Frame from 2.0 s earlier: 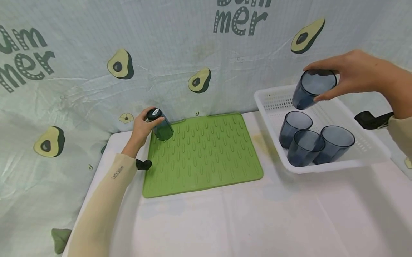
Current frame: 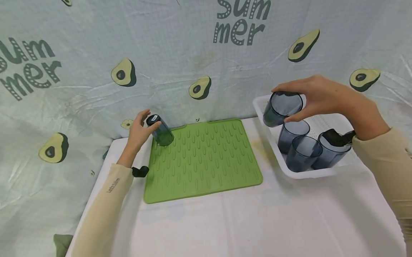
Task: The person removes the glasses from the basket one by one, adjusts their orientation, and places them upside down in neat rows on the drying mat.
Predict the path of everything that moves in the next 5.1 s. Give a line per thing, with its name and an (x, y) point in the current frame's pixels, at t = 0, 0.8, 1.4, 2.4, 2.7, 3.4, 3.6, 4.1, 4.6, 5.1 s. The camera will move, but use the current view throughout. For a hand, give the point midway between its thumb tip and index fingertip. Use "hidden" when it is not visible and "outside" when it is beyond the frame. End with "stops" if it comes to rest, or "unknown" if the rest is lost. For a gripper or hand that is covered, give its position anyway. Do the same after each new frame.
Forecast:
blue tinted drinking glass: (282, 109) (282, 112) (279, 115) (263, 119) (261, 120) (256, 121) (254, 121) (251, 125) (248, 119) (248, 117)
left hand: (152, 116) (169, 119) (183, 125) (198, 131) (207, 132) (227, 132) (231, 130) (236, 135) (228, 129) (227, 130)
right hand: (278, 108) (278, 112) (274, 115) (259, 118) (256, 120) (252, 121) (250, 121) (248, 124) (249, 115) (252, 114)

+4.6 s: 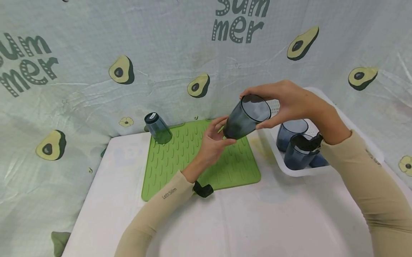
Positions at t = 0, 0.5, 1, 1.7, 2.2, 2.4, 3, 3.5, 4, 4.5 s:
blue tinted drinking glass: (247, 117) (247, 115) (244, 117) (232, 115) (225, 114) (223, 115) (222, 118) (225, 123) (216, 127) (209, 131)
left hand: (226, 127) (226, 128) (224, 129) (204, 115) (199, 111) (199, 111) (201, 112) (209, 113) (206, 115) (203, 119)
right hand: (247, 113) (250, 112) (246, 113) (249, 112) (243, 115) (239, 117) (235, 123) (237, 131) (251, 132) (269, 126)

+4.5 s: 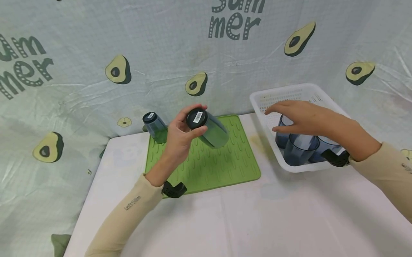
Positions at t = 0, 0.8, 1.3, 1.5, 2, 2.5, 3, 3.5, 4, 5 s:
blue tinted drinking glass: (208, 128) (199, 128) (195, 129) (195, 129) (196, 129) (196, 130) (200, 132) (189, 135) (180, 132) (176, 129)
blue tinted drinking glass: (285, 133) (285, 133) (285, 133) (285, 133) (289, 126) (287, 121) stops
left hand: (202, 116) (195, 119) (191, 119) (191, 119) (191, 119) (192, 120) (196, 122) (184, 125) (175, 123) (173, 117)
right hand: (267, 123) (279, 119) (285, 124) (288, 123) (289, 125) (281, 118) stops

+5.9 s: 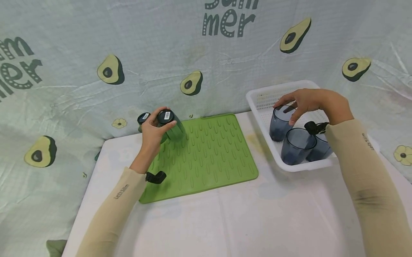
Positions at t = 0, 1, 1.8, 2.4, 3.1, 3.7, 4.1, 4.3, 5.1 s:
blue tinted drinking glass: (283, 123) (282, 122) (284, 117) (284, 116) (285, 117) (285, 116) (285, 113) (285, 107) (288, 104)
right hand: (278, 116) (279, 114) (281, 110) (282, 110) (281, 111) (280, 110) (282, 106) (283, 102) (285, 98)

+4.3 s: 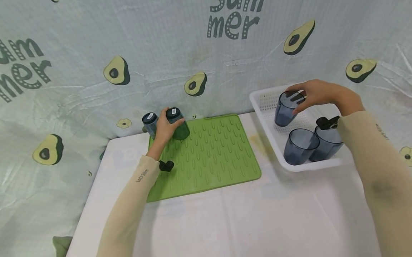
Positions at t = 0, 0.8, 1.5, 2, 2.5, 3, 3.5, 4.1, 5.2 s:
blue tinted drinking glass: (288, 109) (291, 105) (287, 108) (284, 108) (283, 107) (283, 107) (281, 107) (276, 108) (264, 110)
left hand: (173, 112) (173, 112) (179, 113) (188, 119) (197, 124) (202, 125) (206, 126) (212, 126) (230, 123)
right hand: (286, 103) (289, 99) (284, 105) (280, 106) (280, 105) (280, 104) (278, 105) (274, 106) (264, 108)

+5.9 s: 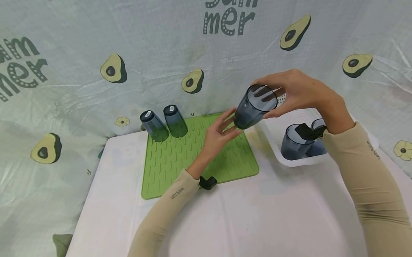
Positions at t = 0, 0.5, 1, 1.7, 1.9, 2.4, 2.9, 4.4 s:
blue tinted drinking glass: (255, 106) (253, 107) (245, 105) (232, 105) (231, 105) (226, 104) (226, 111) (208, 123)
left hand: (233, 121) (234, 122) (225, 117) (204, 106) (205, 105) (198, 100) (207, 101) (200, 113)
right hand: (257, 103) (255, 104) (252, 101) (244, 106) (243, 106) (238, 108) (234, 116) (293, 129)

